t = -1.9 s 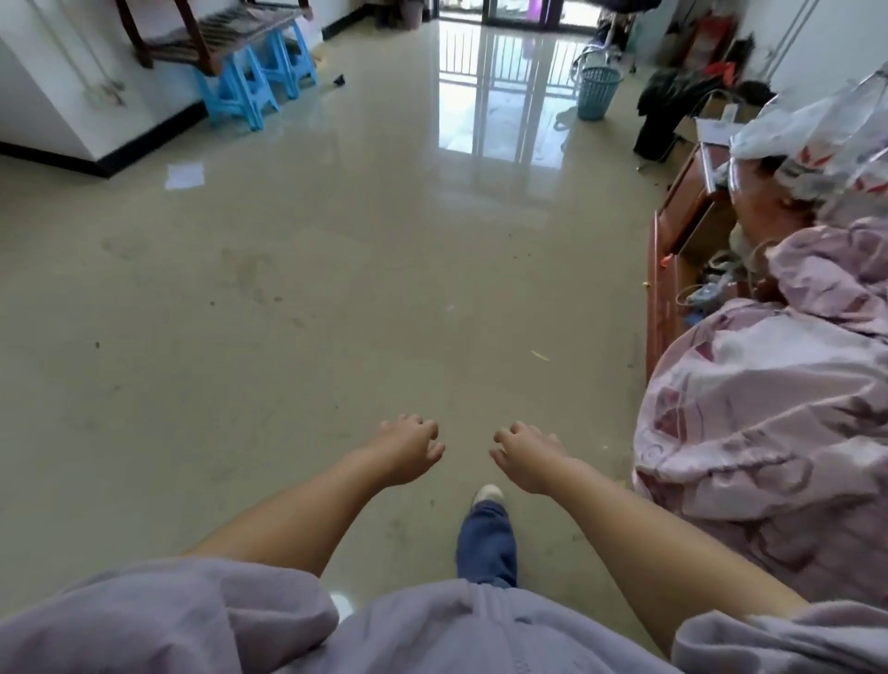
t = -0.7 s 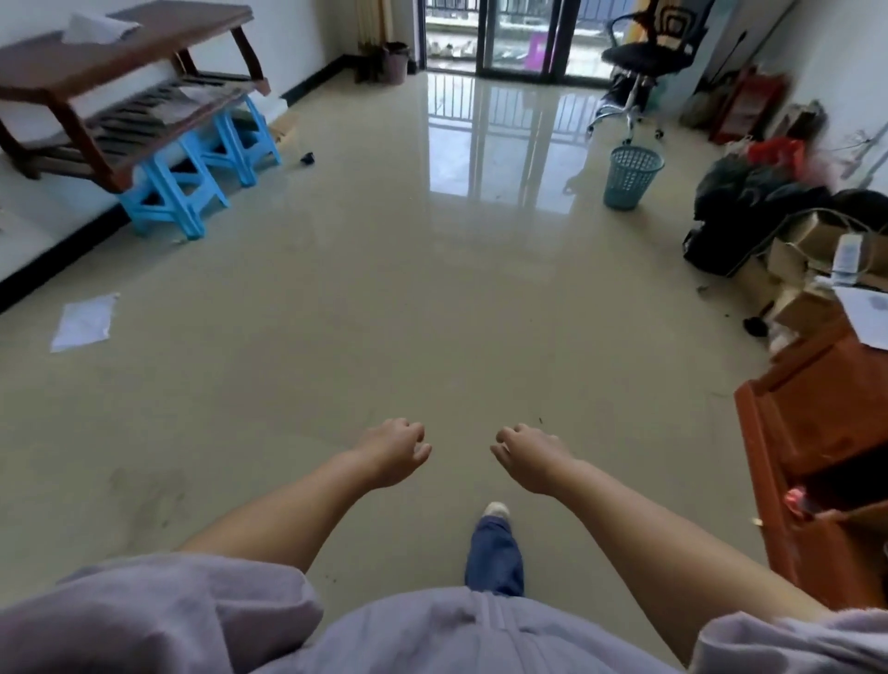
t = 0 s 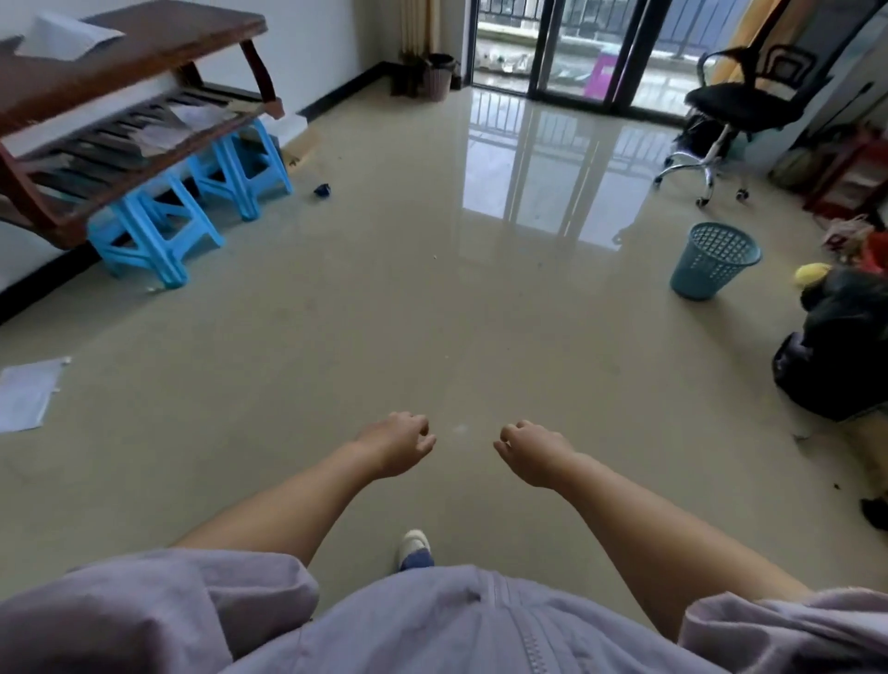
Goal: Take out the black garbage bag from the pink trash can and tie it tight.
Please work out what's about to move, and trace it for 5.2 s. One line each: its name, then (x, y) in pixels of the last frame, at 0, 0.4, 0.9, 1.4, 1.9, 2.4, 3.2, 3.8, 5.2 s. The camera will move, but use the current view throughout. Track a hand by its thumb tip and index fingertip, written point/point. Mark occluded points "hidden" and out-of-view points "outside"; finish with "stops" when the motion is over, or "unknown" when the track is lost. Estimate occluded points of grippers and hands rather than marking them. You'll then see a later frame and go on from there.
left hand: (434, 434)/(422, 436) (430, 276)/(418, 286) (432, 172)/(424, 184) (399, 101)/(393, 111) (414, 54)/(410, 62) (412, 22)/(408, 30) outside/(430, 0) (432, 4)/(429, 1) (437, 69)/(440, 71)
right hand: (494, 438)/(505, 439) (479, 287)/(487, 297) (474, 175)/(480, 186) (439, 100)/(444, 112) (448, 55)/(453, 66) (438, 27)/(444, 37) outside/(463, 5) (450, 6)/(452, 12) (457, 71)/(456, 71)

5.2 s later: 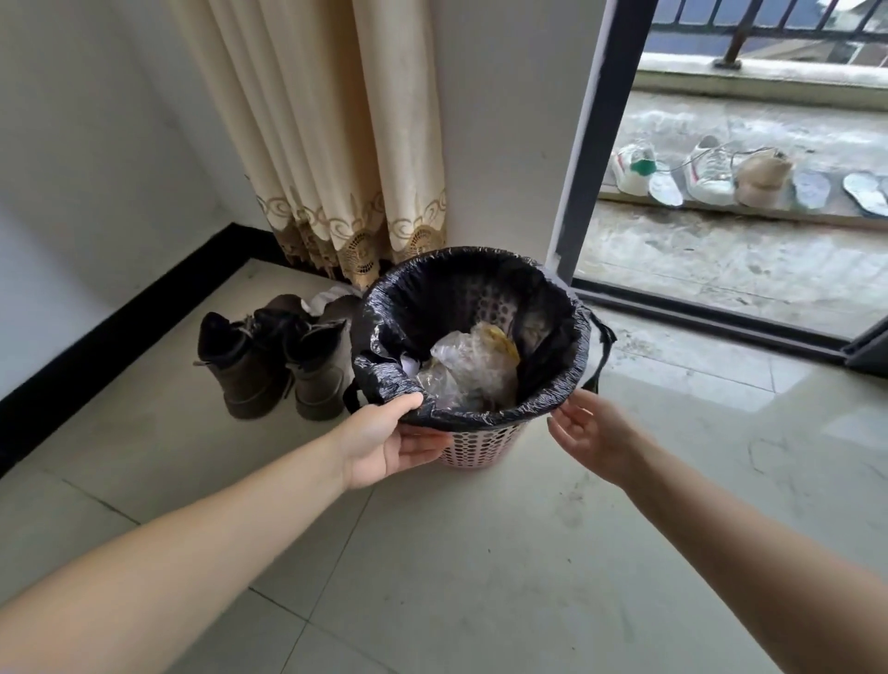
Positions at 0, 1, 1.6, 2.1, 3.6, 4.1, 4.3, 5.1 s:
black garbage bag: (472, 341) (469, 352) (471, 378) (498, 403) (489, 454) (503, 463) (496, 475) (487, 463)
pink perforated trash can: (475, 389) (475, 389) (476, 419) (494, 430) (484, 471) (480, 450) (481, 453) (489, 453)
left hand: (426, 398)/(443, 410) (460, 376)/(453, 407) (426, 355)/(433, 380) (460, 374)/(471, 384) (512, 352)/(484, 342) (495, 432)/(515, 397) (540, 470)/(522, 382) (405, 386)/(413, 329)
right hand: (561, 384)/(553, 388) (599, 306)/(580, 290) (510, 389)/(484, 386) (530, 365)/(507, 367) (514, 419)/(475, 409) (563, 391)/(550, 377) (520, 393)/(508, 379) (508, 395)/(499, 396)

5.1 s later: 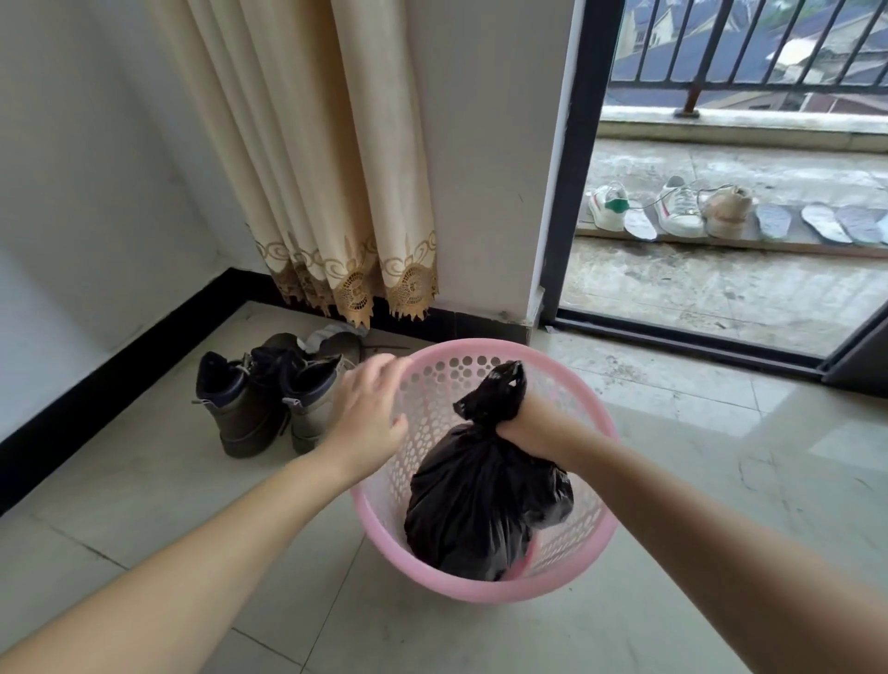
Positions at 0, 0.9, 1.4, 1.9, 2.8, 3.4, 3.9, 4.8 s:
black garbage bag: (483, 486) (622, 336) (556, 505) (545, 505) (529, 486) (544, 490) (553, 505) (561, 525)
pink perforated trash can: (483, 470) (441, 354) stops
left hand: (402, 412)/(408, 358) (410, 365)/(406, 371) (473, 398)/(471, 413) (504, 397)/(528, 383) (459, 367)/(491, 328) (522, 344)/(510, 358) (497, 316)/(527, 295) (536, 399)/(539, 412)
right hand: (500, 417)/(491, 419) (664, 234)/(660, 230) (557, 426)/(553, 422) (539, 426)/(528, 426) (595, 339)/(580, 349) (559, 341)/(579, 291) (590, 341)/(566, 338) (556, 402)/(549, 392)

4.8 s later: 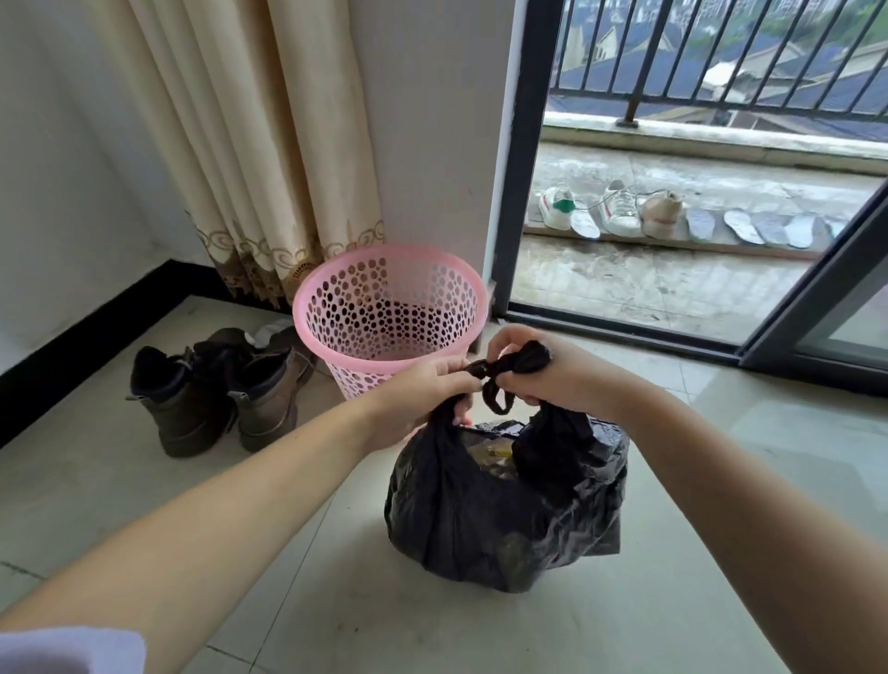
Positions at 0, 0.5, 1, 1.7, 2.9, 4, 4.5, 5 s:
black garbage bag: (502, 493) (500, 498) (501, 504) (490, 476) (478, 492) (472, 496) (489, 480) hidden
left hand: (480, 378)/(482, 390) (454, 393)/(467, 399) (470, 392)/(475, 406) (371, 391)/(386, 389) (500, 400)/(519, 405) (479, 440)/(448, 451) (508, 550)/(469, 557) unknown
right hand: (498, 380)/(491, 370) (514, 342)/(499, 345) (495, 404)/(488, 405) (573, 375)/(567, 403) (513, 351)/(507, 361) (487, 438)/(504, 455) (524, 544)/(556, 573) unknown

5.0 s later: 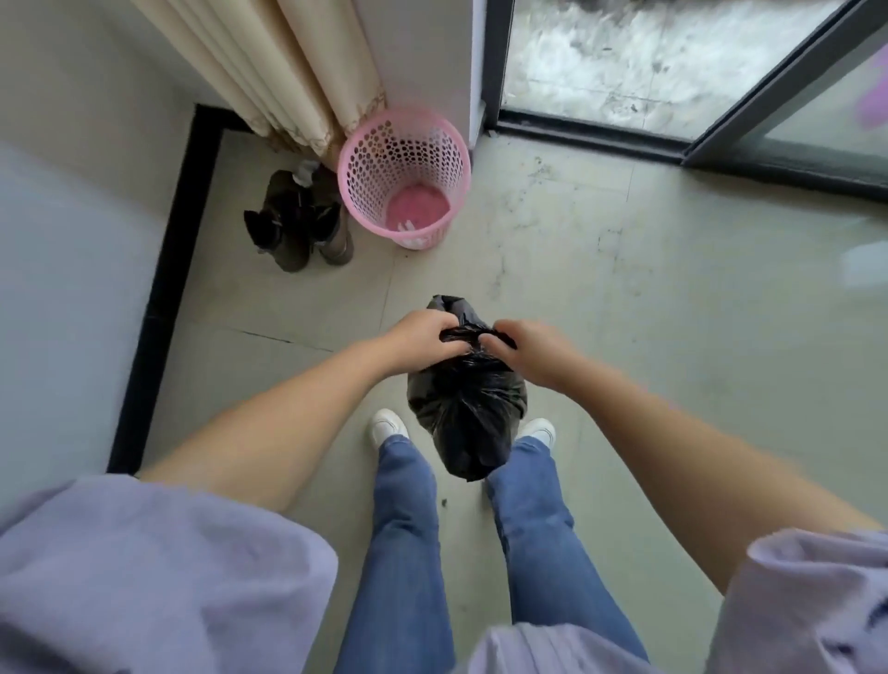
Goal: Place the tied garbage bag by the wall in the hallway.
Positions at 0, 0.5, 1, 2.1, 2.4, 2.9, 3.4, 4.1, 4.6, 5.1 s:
black garbage bag: (468, 392) (493, 364) outside outside outside outside hidden hidden hidden hidden
left hand: (471, 346)/(452, 352) (485, 366)/(465, 366) outside outside outside unknown
right hand: (481, 337)/(498, 354) (520, 387)/(532, 391) outside outside outside unknown

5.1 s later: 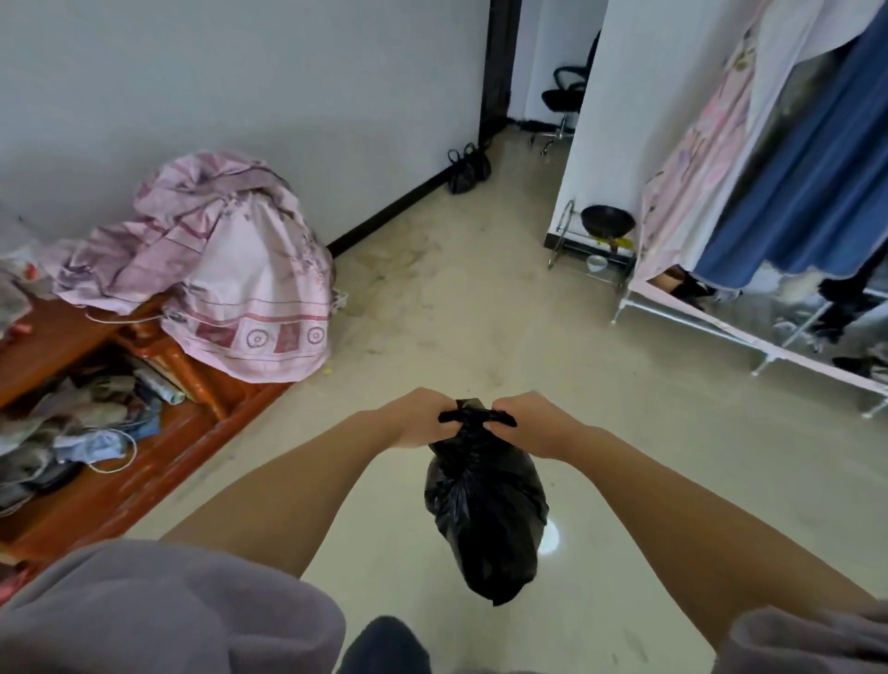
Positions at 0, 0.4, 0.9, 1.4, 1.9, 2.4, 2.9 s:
black garbage bag: (486, 503) (433, 315) (453, 211) (461, 163) (463, 122) (481, 106) (466, 98)
left hand: (455, 422)/(440, 429) (438, 277)/(430, 280) (446, 188)/(440, 190) (459, 144)/(455, 145) (466, 115)/(461, 115) (475, 98)/(472, 102) (465, 97)/(464, 101)
right hand: (487, 419)/(507, 429) (459, 273)/(470, 277) (461, 183)/(468, 185) (471, 143)/(476, 149) (475, 112)/(479, 110) (483, 94)/(486, 99) (469, 92)/(474, 94)

